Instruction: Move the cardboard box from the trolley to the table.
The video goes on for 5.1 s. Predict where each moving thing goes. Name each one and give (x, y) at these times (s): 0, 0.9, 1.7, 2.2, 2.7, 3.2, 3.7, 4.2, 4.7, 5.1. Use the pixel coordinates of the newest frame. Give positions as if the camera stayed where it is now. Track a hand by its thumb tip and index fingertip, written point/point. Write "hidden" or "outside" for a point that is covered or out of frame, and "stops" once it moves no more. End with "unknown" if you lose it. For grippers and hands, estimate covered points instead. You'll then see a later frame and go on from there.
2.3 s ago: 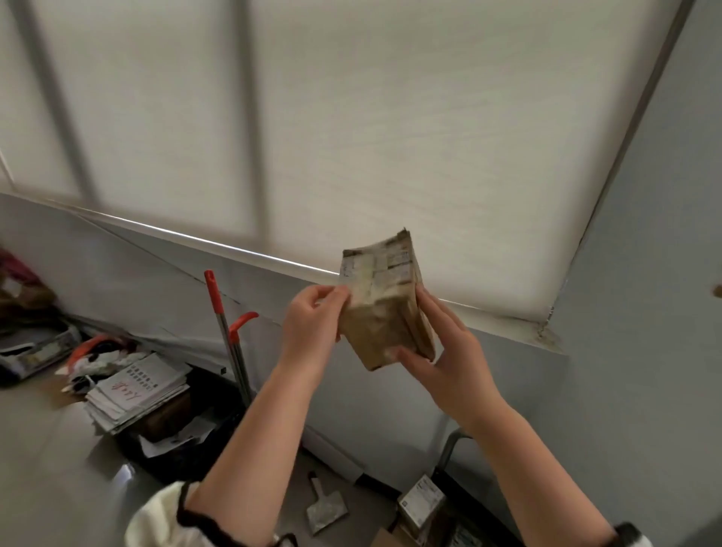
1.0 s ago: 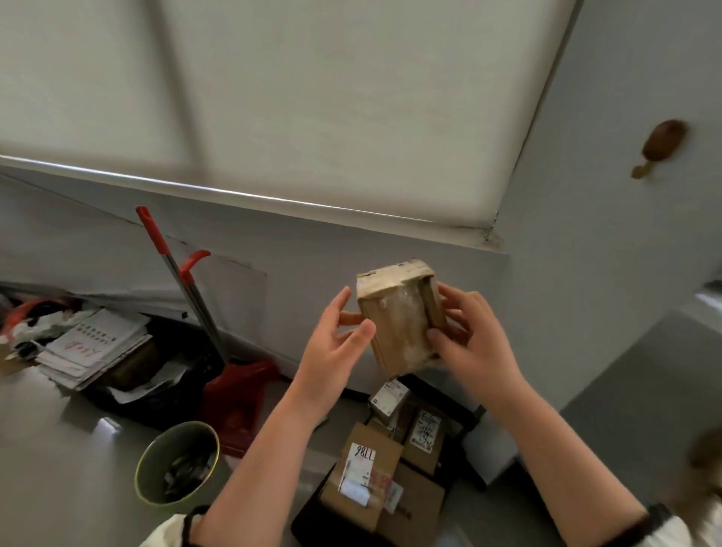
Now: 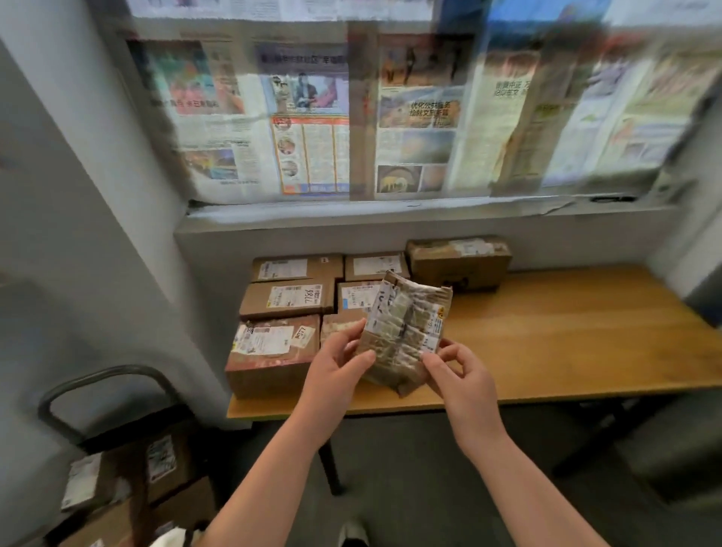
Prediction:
small tape-wrapped cardboard box: (404, 332) (450, 275) (440, 281) (439, 284) (457, 253) hidden hidden hidden hidden hidden
left hand: (374, 352)/(372, 323) (424, 270)/(433, 262) (417, 275)/(412, 269) (411, 262)/(411, 259) (350, 279)/(341, 249) (120, 481)/(69, 448) outside (22, 498)/outside (99, 492)/(61, 491) (97, 495)/(72, 498)
right hand: (423, 353)/(428, 368) (464, 278)/(483, 273) (454, 290)/(456, 299) (458, 278)/(470, 290) (393, 263)/(394, 219) (204, 388)/(192, 325) (87, 428)/(76, 378) (98, 415)/(87, 397) (98, 447)/(89, 444) (102, 465)/(94, 464)

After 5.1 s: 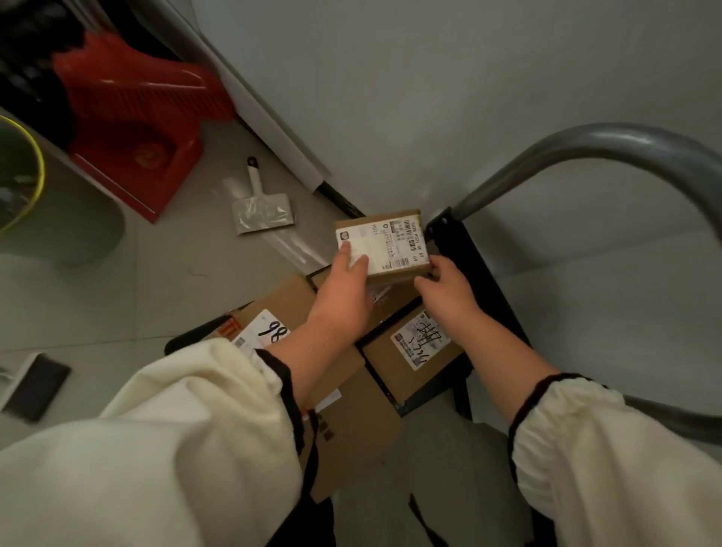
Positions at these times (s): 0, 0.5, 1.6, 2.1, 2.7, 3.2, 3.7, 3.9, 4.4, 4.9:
small box with large white label: (382, 247) (411, 300) hidden hidden hidden hidden hidden hidden hidden hidden
left hand: (365, 295)/(359, 249) (392, 392)/(362, 316) unknown
right hand: (416, 276)/(415, 252) (503, 328)/(509, 309) unknown

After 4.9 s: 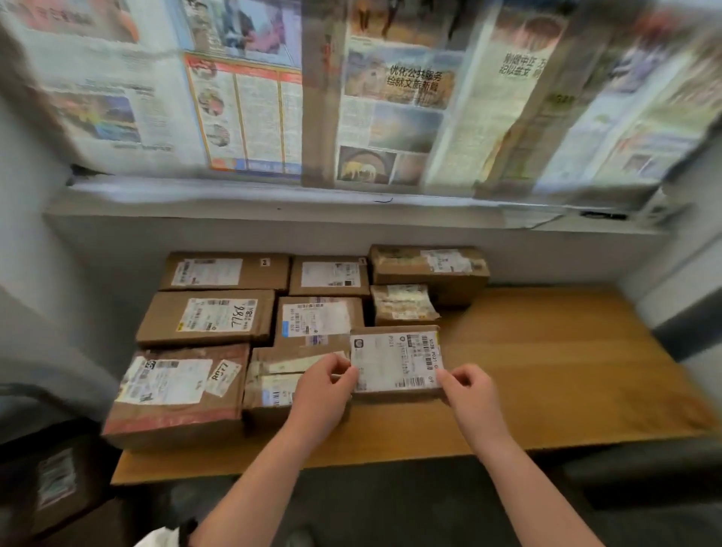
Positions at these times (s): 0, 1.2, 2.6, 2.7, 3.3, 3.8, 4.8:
small box with large white label: (396, 361) (408, 340) (471, 300) (469, 300) (475, 294) (462, 297) hidden
left hand: (357, 366)/(358, 372) (378, 345)/(367, 347) (441, 305)/(431, 312) (440, 305)/(430, 312) (440, 286)/(435, 285) (246, 312)/(220, 281) outside
right hand: (437, 369)/(438, 383) (427, 361)/(431, 364) (481, 318)/(485, 323) (480, 318)/(483, 323) (478, 298)/(488, 290) (314, 294)/(310, 253) outside

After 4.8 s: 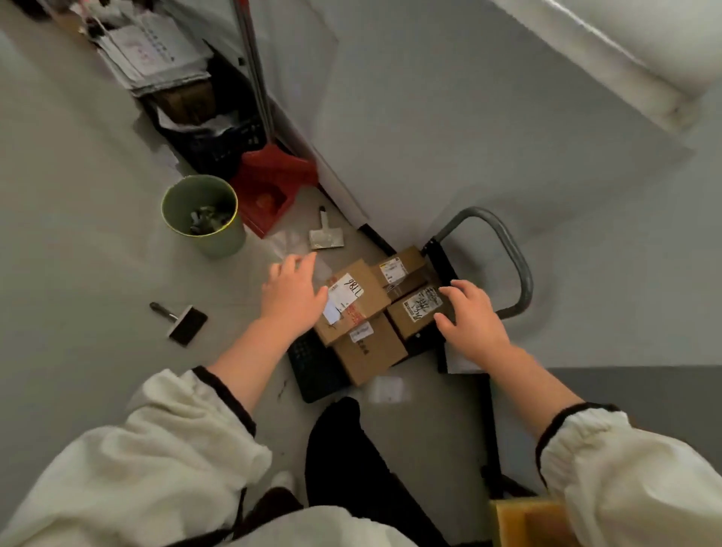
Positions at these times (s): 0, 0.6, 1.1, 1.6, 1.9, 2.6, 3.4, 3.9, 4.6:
large cardboard box with red-printed tape: (350, 300) (342, 300) (342, 297) (289, 200) (231, 91) (212, 9) outside outside outside
left hand: (324, 282)/(309, 250) (325, 308)/(310, 301) (315, 303)/(304, 302) (216, 204)/(202, 192) (41, 120)/(35, 68) unknown
right hand: (436, 312)/(442, 286) (365, 285)/(373, 280) (364, 284)/(374, 277) (369, 203)/(360, 180) (401, 84)/(397, 25) (416, 135)/(403, 94) outside outside outside

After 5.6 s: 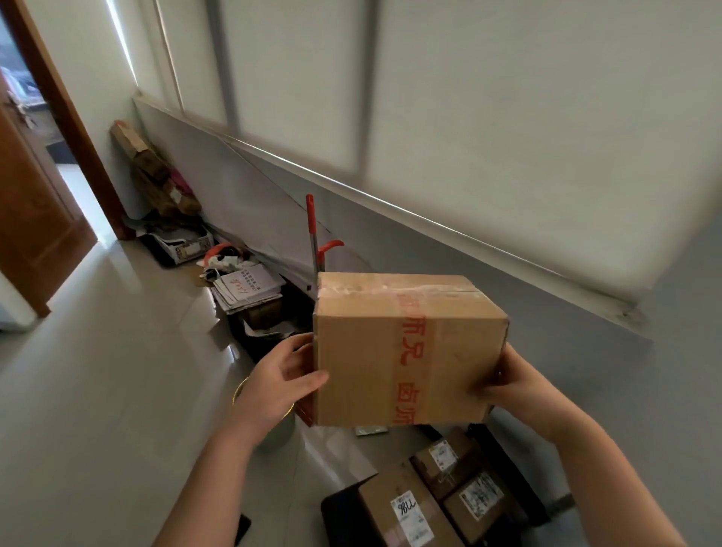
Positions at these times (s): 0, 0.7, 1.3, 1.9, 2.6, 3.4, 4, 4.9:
large cardboard box with red-printed tape: (408, 350) outside hidden hidden hidden hidden hidden hidden
left hand: (329, 374)/(318, 336) (664, 544)/(620, 497) unknown
right hand: (465, 393)/(465, 332) outside unknown

